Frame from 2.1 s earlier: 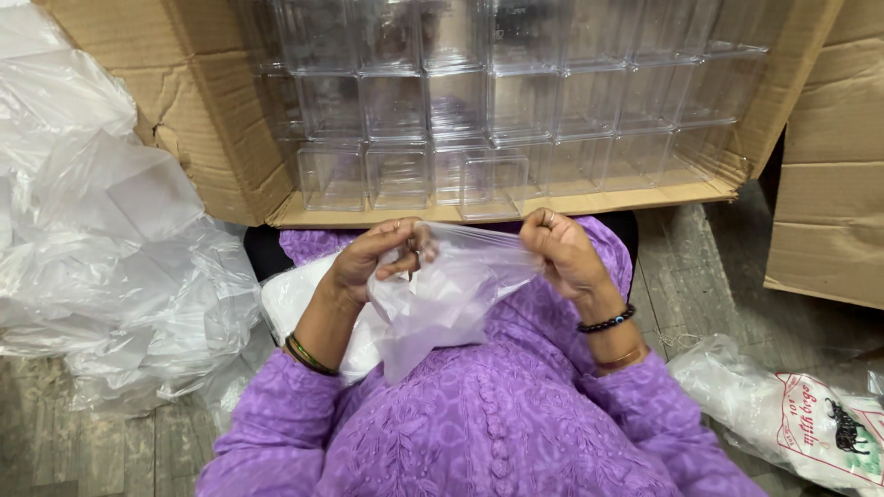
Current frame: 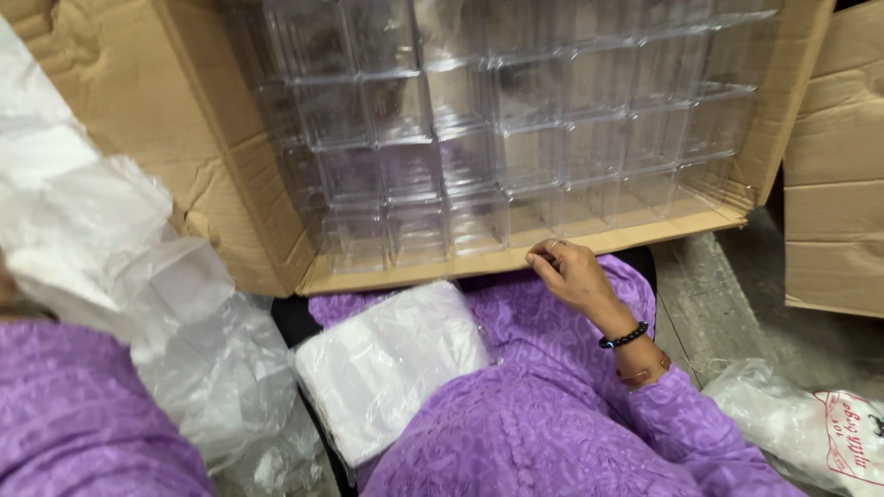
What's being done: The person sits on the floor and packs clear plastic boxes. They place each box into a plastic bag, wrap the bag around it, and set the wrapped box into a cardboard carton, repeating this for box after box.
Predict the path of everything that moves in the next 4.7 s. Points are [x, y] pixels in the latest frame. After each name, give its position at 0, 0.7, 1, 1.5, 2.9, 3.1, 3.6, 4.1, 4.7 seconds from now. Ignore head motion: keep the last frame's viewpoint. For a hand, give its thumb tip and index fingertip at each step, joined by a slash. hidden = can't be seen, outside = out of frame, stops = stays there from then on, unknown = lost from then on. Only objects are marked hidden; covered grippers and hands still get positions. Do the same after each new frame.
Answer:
bunch of thin plastic bags: hidden [187, 255] [479, 140] [450, 145] [398, 196] [399, 200] [401, 202] [473, 303] [453, 292]
first row of clear plastic boxes: hidden [627, 14] [623, 16] [595, 51] [428, 245] stops
second row of clear plastic boxes: hidden hidden hidden hidden [586, 90] [583, 92] [567, 95] [662, 219] [629, 212]
right hand: [531, 257]/[532, 252] [732, 77]/[738, 78] outside [715, 18]/[748, 16] [666, 68]/[757, 39] [652, 91]/[712, 64] [602, 95]/[669, 56] [725, 235]/[784, 200] [676, 222]/[721, 188]

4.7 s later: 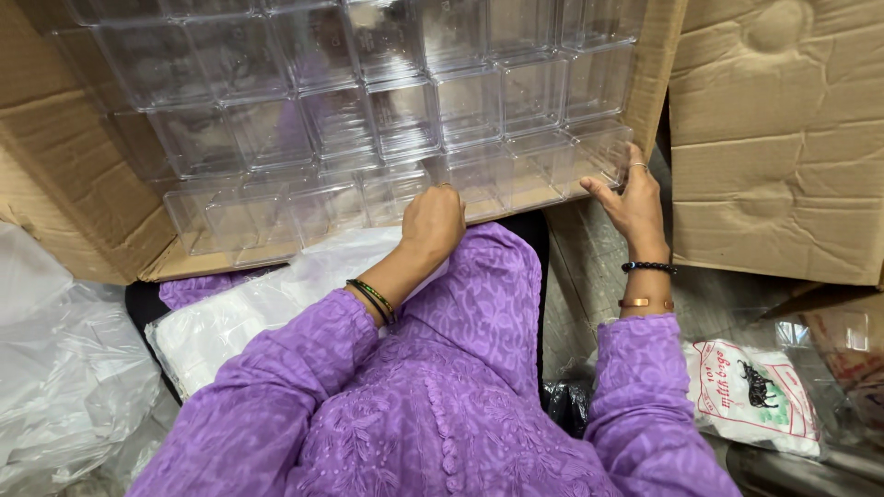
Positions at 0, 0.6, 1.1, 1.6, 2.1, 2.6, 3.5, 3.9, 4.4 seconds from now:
bunch of thin plastic bags: [362, 262] [352, 298] [283, 313] [285, 309] [263, 305] [278, 308] [309, 312] stops
first row of clear plastic boxes: [297, 217] [297, 217] [297, 217] [288, 211] [263, 225] stops
second row of clear plastic boxes: [539, 173] [537, 164] [537, 164] [523, 166] [490, 181] stops
left hand: [461, 203]/[449, 207] [349, 197]/[339, 167] [218, 247]/[221, 237] [246, 242]/[247, 221] [177, 232]/[168, 216] [237, 254]/[249, 235] [290, 253]/[289, 247] [286, 264]/[284, 249] [300, 269]/[294, 273]
right hand: [585, 181]/[628, 145] [373, 305]/[369, 242] [404, 266]/[400, 240] [616, 122]/[648, 103] [544, 157]/[574, 130] [280, 264]/[266, 257] [319, 247]/[314, 238] [328, 243]/[326, 238] [330, 246]/[331, 255]

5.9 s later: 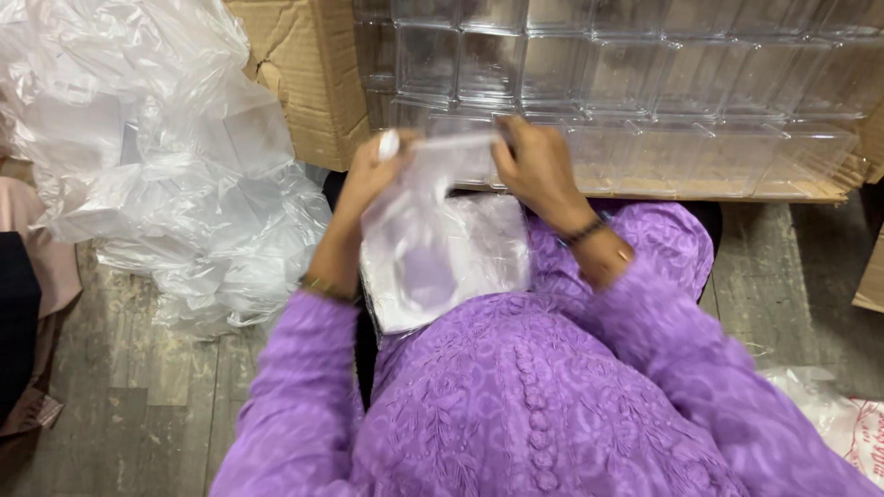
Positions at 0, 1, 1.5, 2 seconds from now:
bunch of thin plastic bags: [418, 242] [420, 279] [336, 243] [297, 115]
clear plastic box: [460, 149] [408, 217] [309, 107] hidden
single translucent plastic bag: [449, 166] [405, 190] [310, 101] hidden
left hand: [418, 148]/[421, 138] [367, 210]/[378, 212] [270, 149]/[279, 142] [242, 45]/[233, 37]
right hand: [496, 139]/[498, 121] [438, 205]/[426, 199] [425, 199]/[420, 191] [449, 176]/[452, 154]

